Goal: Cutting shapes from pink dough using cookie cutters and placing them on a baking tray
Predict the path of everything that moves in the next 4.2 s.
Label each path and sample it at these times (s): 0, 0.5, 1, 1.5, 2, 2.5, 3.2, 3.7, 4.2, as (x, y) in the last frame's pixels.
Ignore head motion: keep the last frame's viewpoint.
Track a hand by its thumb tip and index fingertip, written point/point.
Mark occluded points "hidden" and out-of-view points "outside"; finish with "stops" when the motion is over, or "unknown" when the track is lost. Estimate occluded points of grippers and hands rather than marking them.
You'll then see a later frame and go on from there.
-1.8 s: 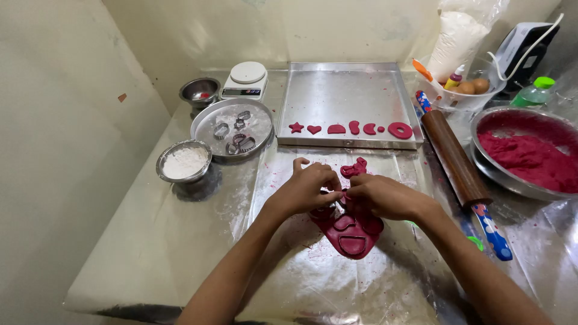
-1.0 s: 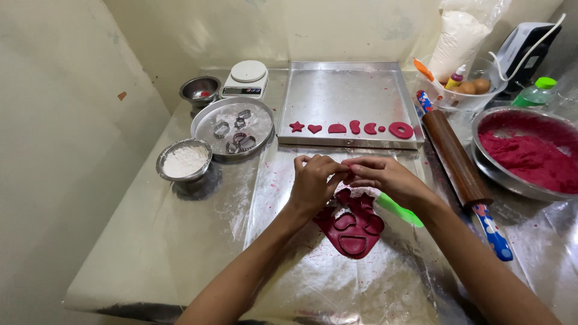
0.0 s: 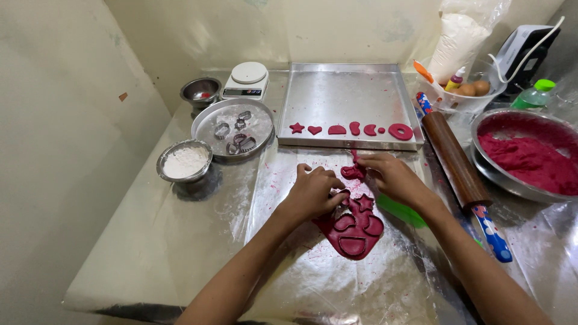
right hand: (367, 172)/(356, 163) (354, 200)/(357, 199) (353, 209)/(359, 203) (352, 211)/(354, 202) (360, 203)/(360, 205) (352, 210)/(352, 201) (356, 204)/(359, 209) (361, 208)/(354, 197) (361, 206)/(354, 206)

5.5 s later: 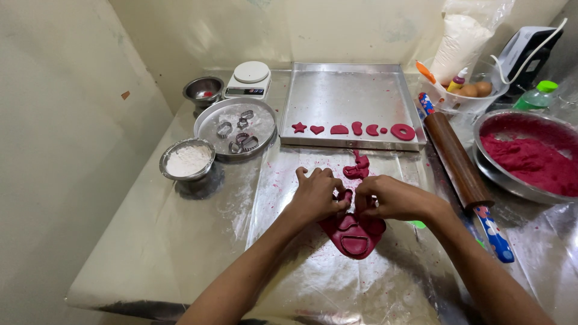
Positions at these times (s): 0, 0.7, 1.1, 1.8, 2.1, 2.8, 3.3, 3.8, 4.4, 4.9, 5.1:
left hand: (346, 199)/(340, 196) (345, 201)/(340, 195) (346, 200)/(339, 195) (346, 199)/(339, 195) (347, 210)/(347, 185) (366, 222)/(348, 210) (369, 225)/(357, 213) (366, 220)/(359, 216) (367, 226)/(361, 217) (362, 231)/(358, 221) (361, 229)/(355, 221)
right hand: (367, 216)/(362, 212) (378, 214)/(350, 196) (375, 215)/(342, 183) (372, 218)/(347, 192) (379, 220)/(343, 190) (368, 214)/(349, 188) (370, 212)/(350, 184) (367, 212)/(352, 189) (368, 206)/(360, 191) (368, 205)/(364, 190) (375, 211)/(369, 196)

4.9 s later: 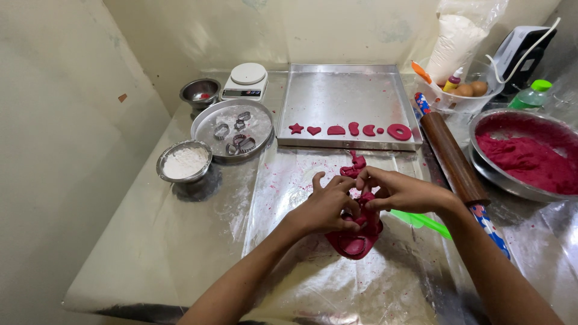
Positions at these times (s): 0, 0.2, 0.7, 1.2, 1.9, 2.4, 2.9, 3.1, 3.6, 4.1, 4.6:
left hand: (359, 230)/(355, 220) (358, 229)/(352, 221) (352, 226)/(343, 215) (343, 227)/(340, 216) (339, 232)/(338, 217) (338, 231)/(337, 218) (339, 233)/(337, 217) (340, 232)/(339, 218) (357, 243)/(353, 223) (352, 239)/(348, 223) (348, 232)/(343, 220)
right hand: (365, 204)/(360, 190) (372, 210)/(366, 195) (360, 236)/(364, 222) (359, 233)/(367, 231) (361, 239)/(369, 233) (360, 232)/(372, 227) (360, 231)/(373, 227) (365, 228)/(375, 226) (363, 234)/(378, 229) (360, 242)/(368, 237) (366, 249)/(365, 236)

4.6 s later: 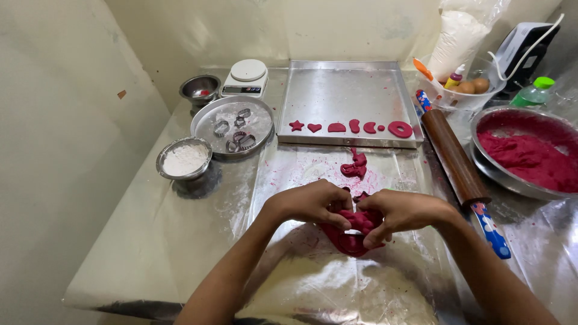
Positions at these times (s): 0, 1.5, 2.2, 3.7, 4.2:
flat pink dough sheet: (352, 227) (331, 229) (339, 239) (334, 235) (332, 237)
left hand: (349, 231)/(344, 218) (341, 212)/(341, 209) (332, 230)/(340, 228) (331, 230)/(333, 227) (326, 236)/(330, 236)
right hand: (367, 248)/(366, 234) (365, 173)/(367, 159) (357, 215)/(360, 191) (359, 248)/(354, 215) (358, 248)/(350, 216)

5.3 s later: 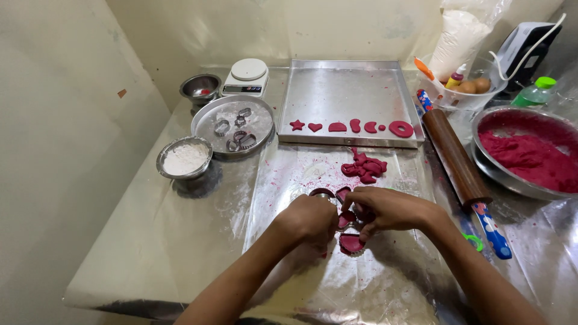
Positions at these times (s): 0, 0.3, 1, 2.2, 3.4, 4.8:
flat pink dough sheet: (324, 248) (324, 246) (288, 207) hidden hidden hidden
left hand: (327, 241)/(323, 235) (329, 235)/(319, 225) (288, 207)/(284, 213) (315, 226)/(303, 207) (313, 208)/(304, 205) (340, 176)/(336, 174)
right hand: (360, 246)/(347, 214) (360, 245)/(348, 213) (361, 237)/(348, 208) (369, 158)/(372, 151) (322, 217)/(318, 191) (344, 172)/(337, 175)

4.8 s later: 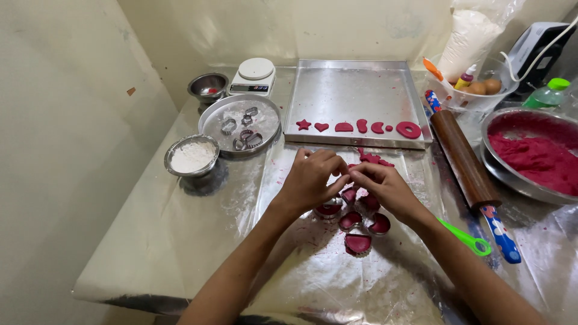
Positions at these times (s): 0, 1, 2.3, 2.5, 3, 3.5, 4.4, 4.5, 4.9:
lump of pink dough scraps: (372, 161) (366, 168) (365, 168) (363, 167) (364, 168) (391, 154) (325, 162) (321, 158) (282, 148)
left hand: (345, 177)/(341, 175) (336, 179)/(330, 176) (335, 177)/(330, 176) (334, 176)/(328, 174) (336, 181)/(331, 178) (353, 174)/(350, 151) (337, 150)/(339, 145) (328, 144)/(333, 148) (271, 126)/(283, 144)
right hand: (350, 173)/(342, 175) (379, 180)/(372, 169) (350, 171)/(351, 165) (356, 178)/(351, 165) (354, 173)/(352, 167) (400, 142)/(396, 139) (397, 148)/(328, 156) (392, 149)/(324, 158) (403, 141)/(349, 148)

